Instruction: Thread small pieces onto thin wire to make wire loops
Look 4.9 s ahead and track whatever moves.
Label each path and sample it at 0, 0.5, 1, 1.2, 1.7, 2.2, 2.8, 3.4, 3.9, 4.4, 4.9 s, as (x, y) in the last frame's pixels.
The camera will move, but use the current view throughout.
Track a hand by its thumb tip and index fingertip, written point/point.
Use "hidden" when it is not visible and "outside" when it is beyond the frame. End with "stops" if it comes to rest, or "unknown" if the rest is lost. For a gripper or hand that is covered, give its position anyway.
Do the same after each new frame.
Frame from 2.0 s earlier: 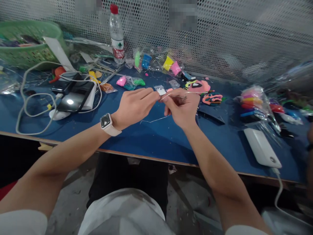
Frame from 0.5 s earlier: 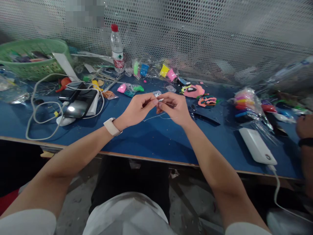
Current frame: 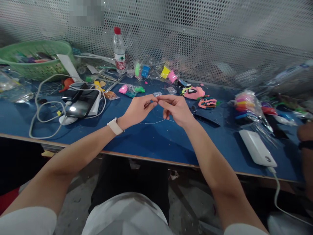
thin silver wire: (159, 122) (156, 123) (156, 119) (157, 121) (156, 120) (158, 126) (165, 115) (154, 117) (157, 121) (155, 125) (153, 122)
right hand: (157, 101)/(155, 100) (155, 105)/(156, 98) (158, 102)/(158, 100) (156, 105)/(159, 100) (156, 104)/(160, 100) (161, 97)/(168, 96) (166, 94)/(173, 99) (155, 103)/(159, 101) (154, 103)/(156, 103) (153, 103)/(156, 105) (155, 106)/(156, 102)

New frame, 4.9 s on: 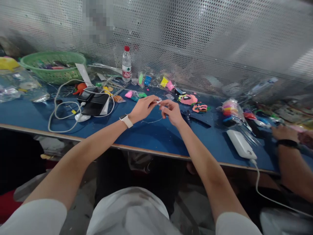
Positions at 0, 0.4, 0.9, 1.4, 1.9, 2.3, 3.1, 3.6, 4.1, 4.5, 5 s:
left hand: (155, 103)/(159, 103) (158, 104)/(158, 104) (153, 99)/(154, 99) (154, 101)/(154, 104) (157, 102)/(155, 105) (157, 102)/(155, 105) (154, 100)/(155, 100) (154, 99)/(153, 101) (153, 101)/(153, 102) (153, 102)/(152, 105) (152, 100)/(150, 103)
right hand: (160, 107)/(159, 105) (156, 107)/(161, 107) (160, 94)/(157, 100) (156, 100)/(158, 101) (159, 99)/(160, 100) (154, 104)/(158, 98) (158, 98)/(160, 89) (157, 97)/(154, 98) (158, 95)/(156, 94) (156, 99)/(158, 106) (151, 104)/(155, 104)

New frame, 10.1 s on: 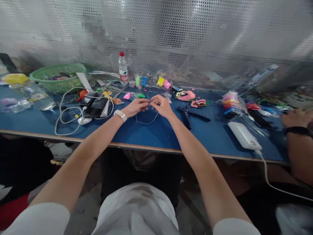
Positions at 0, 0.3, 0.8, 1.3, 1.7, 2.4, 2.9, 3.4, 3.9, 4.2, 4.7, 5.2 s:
left hand: (149, 104)/(150, 102) (150, 106)/(149, 105) (148, 109)/(149, 110) (146, 107)/(148, 108) (145, 103)/(146, 104) (147, 102)/(147, 105) (145, 98)/(146, 99) (148, 97)/(147, 99) (150, 96)/(147, 99) (152, 98)/(147, 101) (152, 104)/(148, 105) (153, 107)/(149, 108)
right hand: (150, 103)/(151, 101) (148, 103)/(148, 101) (149, 106)/(147, 105) (145, 103)/(149, 104) (145, 106)/(148, 102) (146, 108)/(149, 101) (160, 85)/(152, 97) (160, 86)/(152, 96) (150, 99)/(151, 98) (150, 100)/(152, 99) (151, 102)/(154, 101) (150, 104)/(157, 106)

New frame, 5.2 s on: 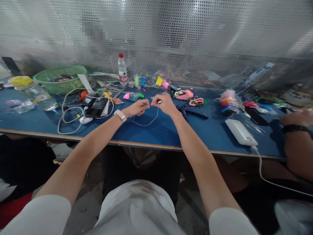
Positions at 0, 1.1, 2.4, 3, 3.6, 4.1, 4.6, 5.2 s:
left hand: (152, 107)/(148, 108) (147, 104)/(149, 106) (149, 101)/(147, 103) (150, 99)/(148, 102) (150, 97)/(146, 100) (152, 100)/(147, 102) stops
right hand: (149, 103)/(155, 105) (153, 104)/(153, 106) (151, 104)/(149, 105) (147, 104)/(152, 103) (148, 96)/(151, 97) (148, 98)/(153, 95) (150, 97)/(155, 93) (153, 93)/(162, 82)

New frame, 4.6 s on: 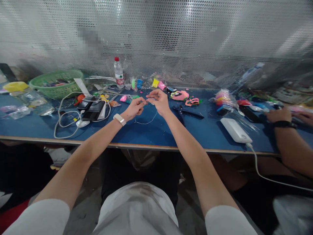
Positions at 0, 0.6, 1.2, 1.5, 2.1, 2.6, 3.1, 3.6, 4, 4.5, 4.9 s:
left hand: (149, 102)/(144, 104) (148, 102)/(145, 105) (144, 102)/(145, 102) (144, 100)/(145, 99) (145, 101)/(145, 100) (143, 100)/(146, 96) (144, 101)/(148, 100) (145, 100)/(145, 100) (144, 101)/(145, 102) stops
right hand: (146, 99)/(151, 95) (149, 95)/(157, 84) (146, 95)/(150, 92) (144, 98)/(145, 98) (143, 99)/(145, 103) stops

